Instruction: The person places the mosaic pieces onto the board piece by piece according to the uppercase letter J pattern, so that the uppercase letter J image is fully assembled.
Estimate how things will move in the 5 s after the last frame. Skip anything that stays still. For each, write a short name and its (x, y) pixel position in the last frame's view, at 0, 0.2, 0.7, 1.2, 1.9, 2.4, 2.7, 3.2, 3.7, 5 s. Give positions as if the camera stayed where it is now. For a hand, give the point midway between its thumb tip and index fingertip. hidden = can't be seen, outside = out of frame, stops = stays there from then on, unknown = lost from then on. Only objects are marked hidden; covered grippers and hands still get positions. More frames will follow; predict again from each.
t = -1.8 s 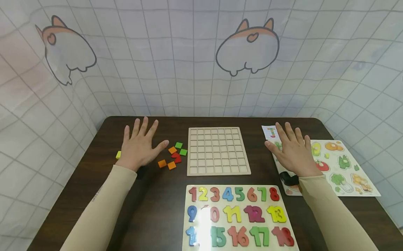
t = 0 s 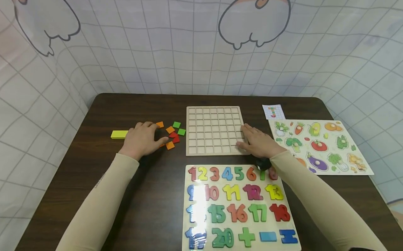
orange square tile: hidden hidden hidden (161, 142) (173, 134) (194, 122) (204, 118) (208, 115) stops
left hand: (164, 132) (163, 133) (161, 135) (162, 142) (174, 135) (195, 124) (205, 119) (210, 116) (203, 114) (162, 125)
right hand: (238, 134) (240, 129) stops

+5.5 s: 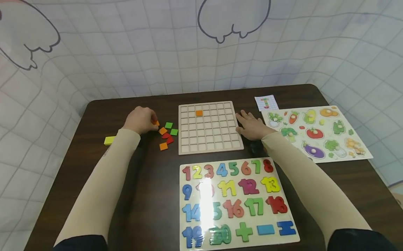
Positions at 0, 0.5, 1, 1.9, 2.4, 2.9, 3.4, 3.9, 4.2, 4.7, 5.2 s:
orange square tile: (157, 123) (179, 116) (204, 112) (215, 111) stops
green square tile: (169, 125) (169, 125) (169, 125) (169, 125) (169, 125) (169, 125) (170, 126) (169, 123) (177, 119) (199, 113) (207, 113)
left hand: (159, 125) (181, 119) (205, 113) (215, 113) (198, 111) (173, 119) (172, 126) (171, 124) (179, 121) (200, 112) (209, 112)

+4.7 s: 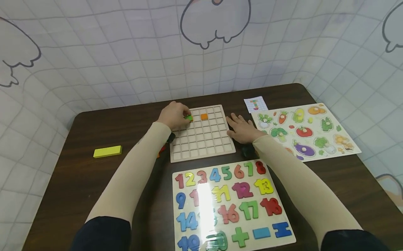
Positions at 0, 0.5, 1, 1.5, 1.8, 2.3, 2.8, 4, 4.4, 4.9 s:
orange square tile: (153, 140) (153, 140) (153, 140) (153, 140) (153, 140) (151, 138) (153, 134) (198, 124) stops
left hand: (191, 118) (199, 117) (195, 118) (175, 124) (164, 132) (154, 138) (155, 135) (199, 124) (198, 124) (182, 125)

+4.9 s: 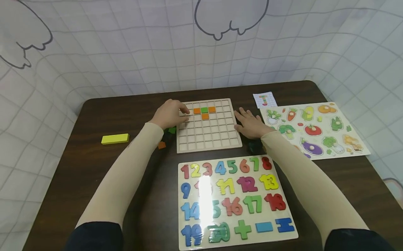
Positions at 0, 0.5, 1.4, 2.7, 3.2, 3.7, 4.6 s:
green square tile: (173, 130) (173, 130) (169, 127) (206, 123) stops
orange square tile: (162, 145) (162, 145) (162, 145) hidden hidden (162, 146) (170, 136)
left hand: (189, 117) (174, 128) (171, 128) (208, 123) (187, 126) (169, 142) (172, 138)

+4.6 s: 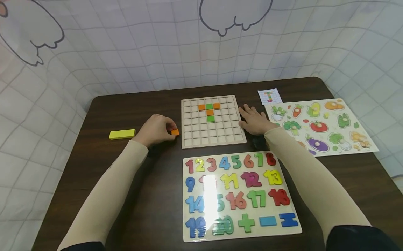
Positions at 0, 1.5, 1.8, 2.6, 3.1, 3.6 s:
orange square tile: (175, 132) (212, 126) stops
red quarter-circle tile: hidden hidden (167, 129) (165, 130) (183, 128) (210, 132)
left hand: (177, 134) (185, 126) (173, 130) (167, 131) (185, 129) (211, 133)

